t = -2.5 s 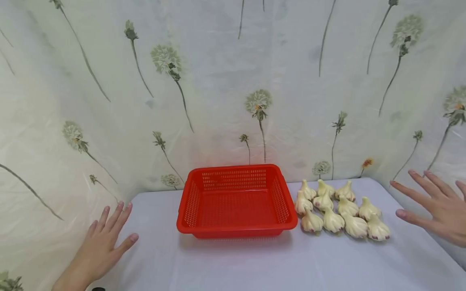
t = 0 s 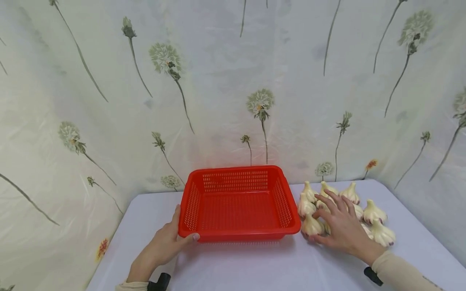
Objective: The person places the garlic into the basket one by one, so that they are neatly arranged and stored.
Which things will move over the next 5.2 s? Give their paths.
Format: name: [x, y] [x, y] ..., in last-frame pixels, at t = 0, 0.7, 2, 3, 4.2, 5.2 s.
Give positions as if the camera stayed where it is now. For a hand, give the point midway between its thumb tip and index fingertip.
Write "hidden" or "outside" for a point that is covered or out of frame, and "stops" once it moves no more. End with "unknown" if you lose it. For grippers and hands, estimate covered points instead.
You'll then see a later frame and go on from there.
white garlic bulb: [312, 227] [310, 228] [304, 186] [261, 176] [223, 177] [213, 190]
right hand: [318, 226] [315, 225] [311, 185] [270, 174] [231, 175] [222, 187]

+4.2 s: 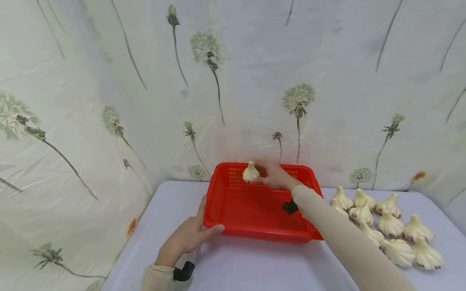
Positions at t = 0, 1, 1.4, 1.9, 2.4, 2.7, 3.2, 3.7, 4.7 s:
white garlic bulb: [250, 174] [239, 186] [236, 188] stops
right hand: [258, 172] [248, 184] [246, 187] [247, 186] [248, 186] [248, 185] [259, 176] [298, 164] [363, 211]

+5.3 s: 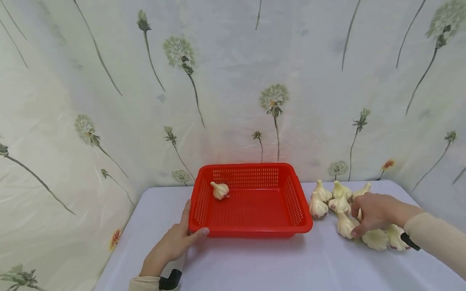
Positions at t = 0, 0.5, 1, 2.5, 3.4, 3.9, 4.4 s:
white garlic bulb: [347, 226] [348, 226] [347, 226] [325, 195] [289, 175] [270, 175] [251, 181]
right hand: [357, 222] [356, 226] [350, 226] [330, 197] [299, 182] [278, 182] [258, 183]

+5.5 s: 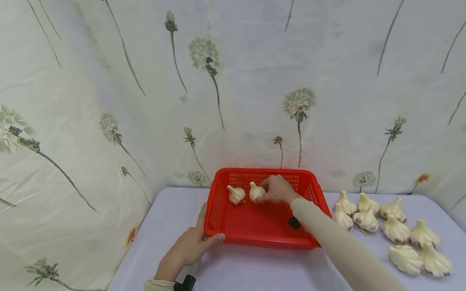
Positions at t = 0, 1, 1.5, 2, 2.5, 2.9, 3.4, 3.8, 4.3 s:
right hand: [263, 193] [264, 197] [263, 197] [263, 196] [270, 185] [288, 179] [332, 188] [368, 203] [407, 234]

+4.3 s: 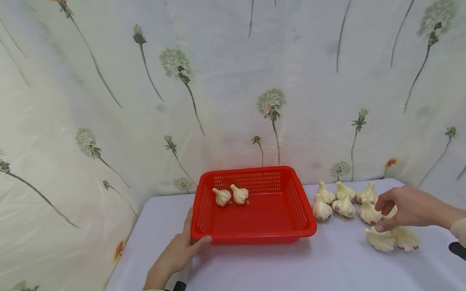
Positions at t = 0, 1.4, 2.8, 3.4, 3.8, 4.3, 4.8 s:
white garlic bulb: [381, 239] [382, 239] [358, 213] [343, 199] [335, 193] [319, 185] [304, 181]
right hand: [379, 217] [382, 239] [363, 213] [349, 201] [340, 195] [325, 188] [310, 185]

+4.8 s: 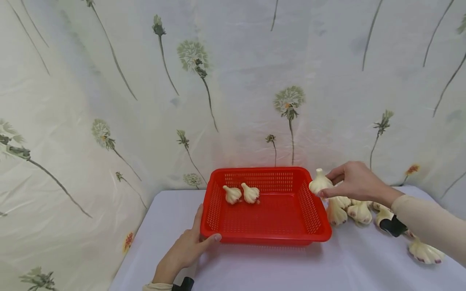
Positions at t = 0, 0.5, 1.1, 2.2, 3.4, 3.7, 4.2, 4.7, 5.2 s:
white garlic bulb: [320, 184] [301, 182] [281, 178] [269, 185] [266, 190] stops
right hand: [326, 188] [306, 186] [286, 181] [274, 185] [272, 188] [272, 189] [273, 191] stops

